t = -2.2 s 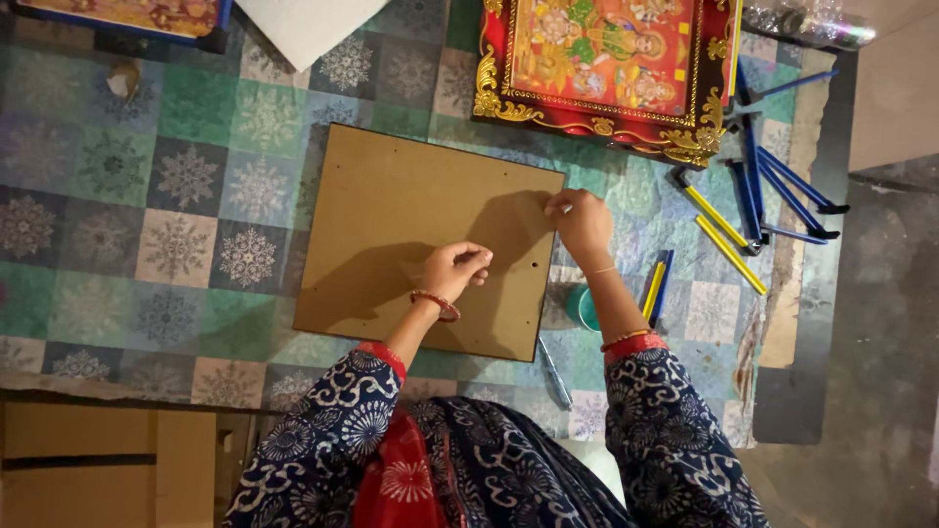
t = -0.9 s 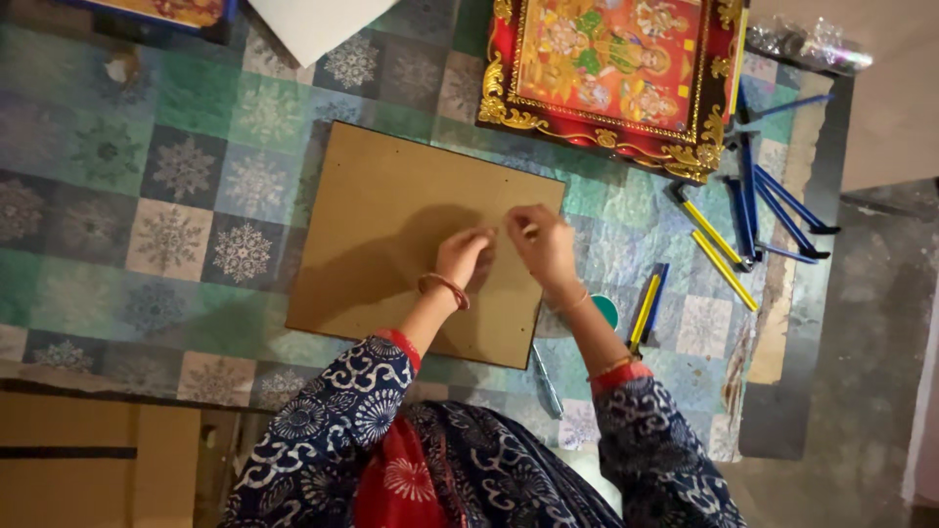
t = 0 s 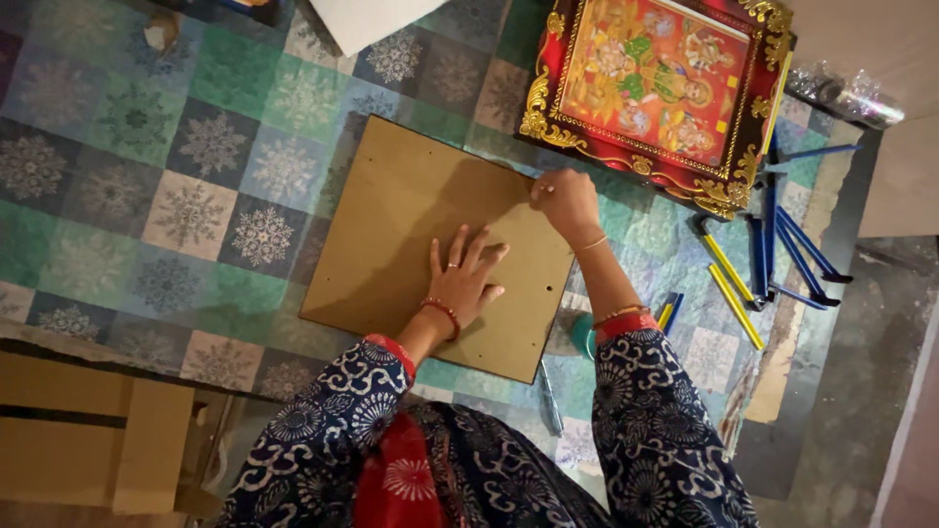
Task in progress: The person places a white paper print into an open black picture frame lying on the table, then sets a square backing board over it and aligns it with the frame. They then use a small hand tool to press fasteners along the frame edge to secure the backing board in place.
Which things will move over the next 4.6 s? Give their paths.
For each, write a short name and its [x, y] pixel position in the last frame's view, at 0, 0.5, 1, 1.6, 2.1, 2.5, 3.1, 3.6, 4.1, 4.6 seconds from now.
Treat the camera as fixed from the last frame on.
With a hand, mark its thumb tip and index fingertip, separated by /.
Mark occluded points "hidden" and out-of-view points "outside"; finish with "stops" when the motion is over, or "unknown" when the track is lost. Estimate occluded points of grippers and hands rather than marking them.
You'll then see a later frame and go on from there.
left hand: [499, 291]/[503, 249] [500, 291]/[504, 249] [500, 291]/[503, 248] [499, 292]/[504, 249] [497, 274]/[496, 251] [516, 200]/[518, 194] [523, 194]/[520, 194] [513, 186]/[509, 186] [514, 190]/[511, 187] [500, 193]/[499, 195]
right hand: [535, 198]/[534, 192] [542, 191]/[537, 187] [544, 195]/[540, 192] [545, 196]/[537, 193] [542, 193]/[540, 188] [538, 200]/[536, 194] [575, 226]/[571, 220] [552, 240]/[554, 241] [554, 240]/[557, 241] [609, 331]/[610, 326]

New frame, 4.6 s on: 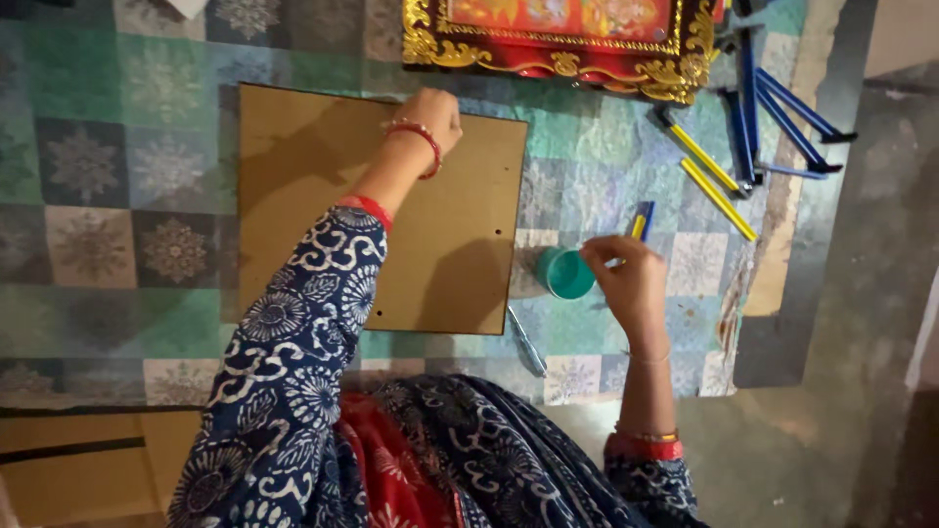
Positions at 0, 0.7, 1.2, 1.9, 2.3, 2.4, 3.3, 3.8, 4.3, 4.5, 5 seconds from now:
teal plastic cup: [565, 273] [540, 272] [537, 270] [532, 263] [522, 258] [523, 257] [555, 269] stops
left hand: [449, 123]/[450, 125] [453, 122]/[451, 119] [501, 197]/[501, 192] [514, 242]/[525, 235] [515, 243]/[526, 227] [512, 239]/[525, 225] [448, 152]/[453, 142] [331, 118]/[339, 125] [349, 128]/[348, 124] [342, 127]/[352, 125] [338, 131]/[344, 132]
right hand: [590, 251]/[590, 246] [536, 283]/[541, 282] [535, 280]/[538, 281] [526, 262]/[526, 261] [522, 250]/[525, 251] [519, 246]/[525, 248] [450, 173]/[449, 161] [392, 108]/[394, 99] [397, 111]/[400, 101] [401, 105]/[400, 106] [402, 102]/[390, 103]

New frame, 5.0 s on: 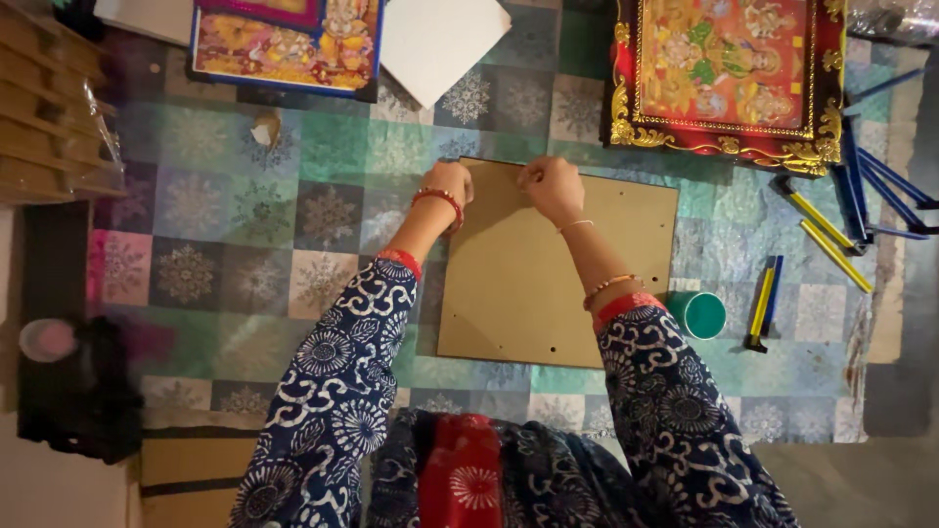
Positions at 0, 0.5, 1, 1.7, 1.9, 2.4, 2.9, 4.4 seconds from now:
left hand: [466, 195]/[470, 196] [462, 191]/[461, 191] [462, 195]/[457, 194] [464, 201]/[459, 199] [465, 198]/[463, 198] [463, 197]/[464, 196] [454, 193]/[454, 191] [427, 177]/[421, 174]
right hand: [530, 172]/[518, 173] [516, 181]/[517, 177] [515, 183]/[515, 179] [532, 175]/[522, 179] [533, 174]/[525, 180] [540, 198]/[545, 187] [586, 302]/[592, 291] [649, 308]/[644, 299]

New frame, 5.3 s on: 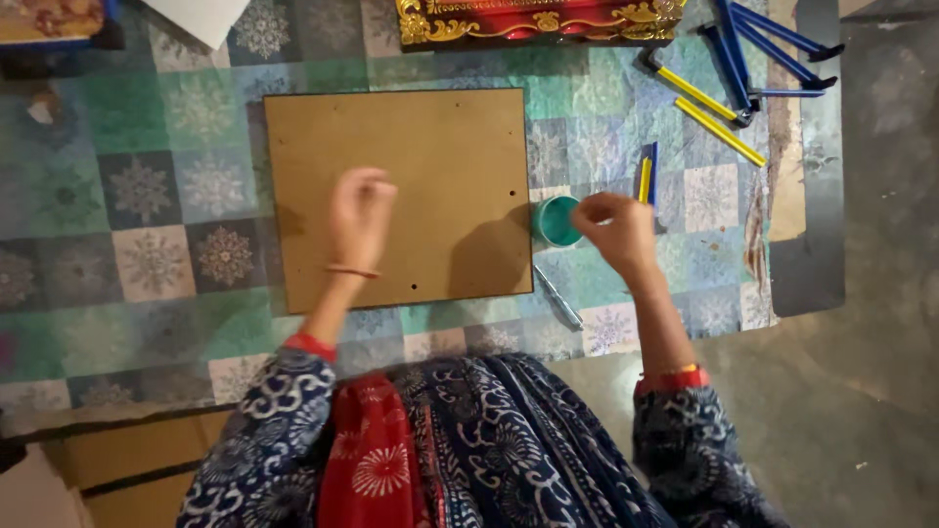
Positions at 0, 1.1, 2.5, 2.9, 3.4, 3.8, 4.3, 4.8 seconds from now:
left hand: [387, 185]/[379, 175] [538, 194]/[535, 189] [457, 252]/[452, 252] [465, 273]/[463, 269] [487, 269]/[486, 264] [484, 266]/[487, 265] [466, 260]/[466, 266] [468, 264]/[467, 265]
right hand: [579, 216]/[581, 212] [598, 261]/[598, 262] [523, 241]/[526, 238] [536, 248]/[534, 246] [546, 240]/[549, 237] [531, 243]/[535, 239] [522, 242]/[525, 240] [521, 243]/[524, 241]

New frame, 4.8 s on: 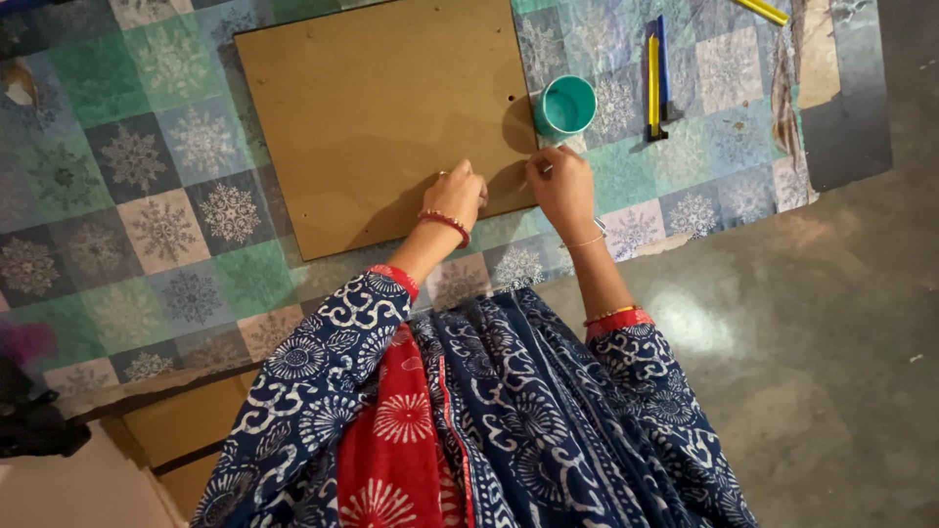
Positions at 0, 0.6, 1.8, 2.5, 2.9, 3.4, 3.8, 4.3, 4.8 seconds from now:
left hand: [479, 199]/[479, 200] [485, 188]/[483, 191] [496, 191]/[494, 187] [503, 191]/[500, 190] [490, 210]/[492, 207] [484, 221]/[492, 201] [485, 222]/[488, 201] [492, 205]/[485, 204] [486, 210]/[486, 208]
right hand: [530, 165]/[533, 163] [541, 161]/[542, 158] [543, 159]/[549, 160] [546, 164]/[547, 165] [546, 178]/[542, 160] [541, 183]/[539, 158] [540, 183]/[540, 156] [563, 190]/[571, 166] [585, 142]/[586, 129]

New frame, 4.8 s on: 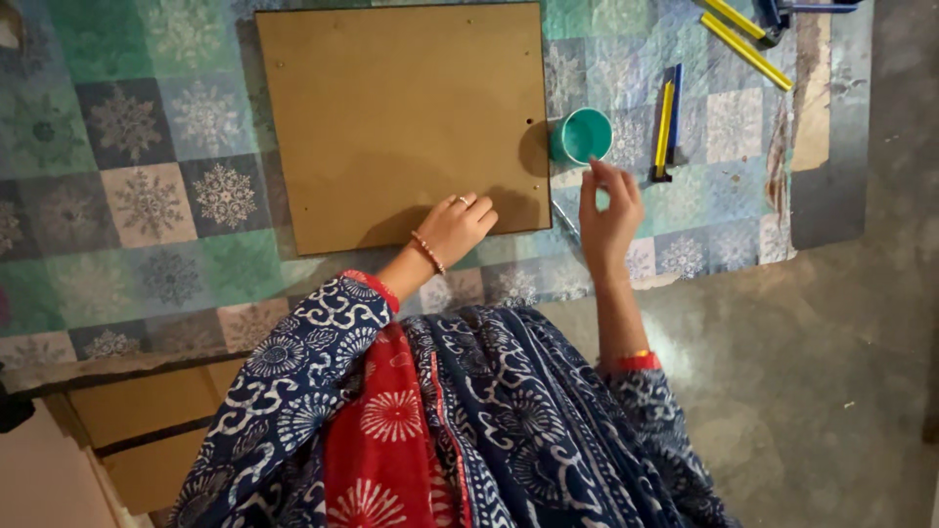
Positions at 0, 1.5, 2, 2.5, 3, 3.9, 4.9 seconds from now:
left hand: [481, 224]/[482, 221] [471, 244]/[480, 228] [453, 223]/[457, 206] [370, 236]/[368, 221] [398, 246]/[398, 226] [408, 244]/[411, 229] [410, 249]/[405, 222]
right hand: [588, 174]/[592, 161] [565, 114]/[564, 118] [586, 101]/[589, 94] [430, 226]/[434, 219] [428, 214]/[429, 211] [452, 205]/[457, 197] [610, 146]/[616, 136]

